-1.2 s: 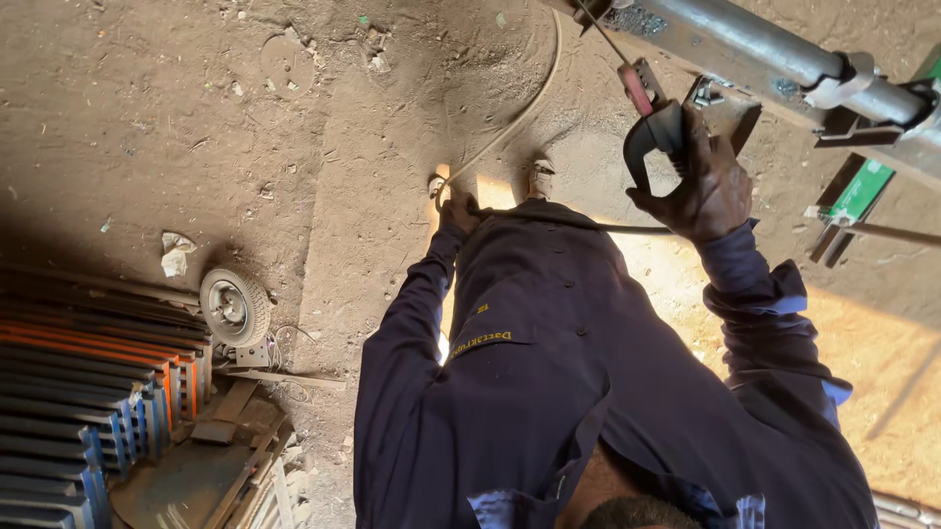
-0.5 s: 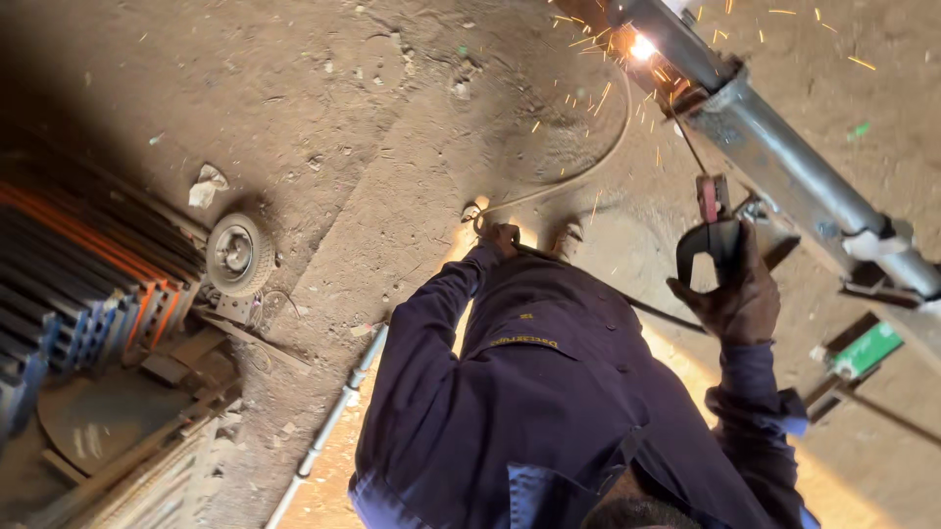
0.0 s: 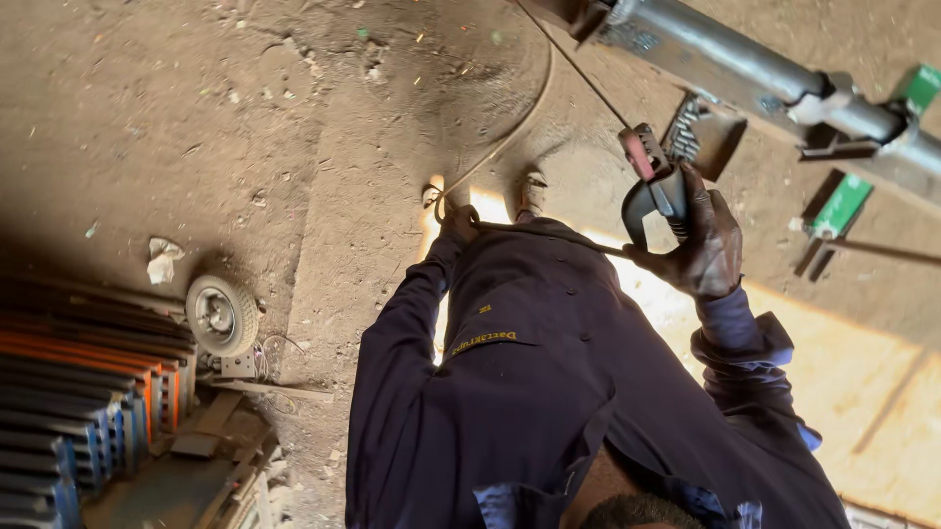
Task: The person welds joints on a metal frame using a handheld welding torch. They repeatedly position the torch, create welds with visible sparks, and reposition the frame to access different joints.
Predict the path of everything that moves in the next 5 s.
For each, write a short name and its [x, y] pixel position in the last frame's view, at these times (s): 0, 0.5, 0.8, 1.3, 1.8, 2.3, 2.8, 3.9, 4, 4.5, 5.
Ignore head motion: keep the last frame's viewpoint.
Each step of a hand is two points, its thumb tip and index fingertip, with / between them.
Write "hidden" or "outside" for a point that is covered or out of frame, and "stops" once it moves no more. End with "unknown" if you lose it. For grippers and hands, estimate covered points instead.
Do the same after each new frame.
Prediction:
welding electrode holder with rod: [656, 182] [684, 172] [680, 163] [681, 161] [680, 157] [694, 158] [683, 154] stops
right hand: [632, 246]/[691, 165] [641, 232]/[721, 154] [639, 223]/[715, 143] [636, 224]/[718, 145] [635, 220]/[713, 141] [641, 219]/[726, 148] [634, 215]/[717, 143] stops

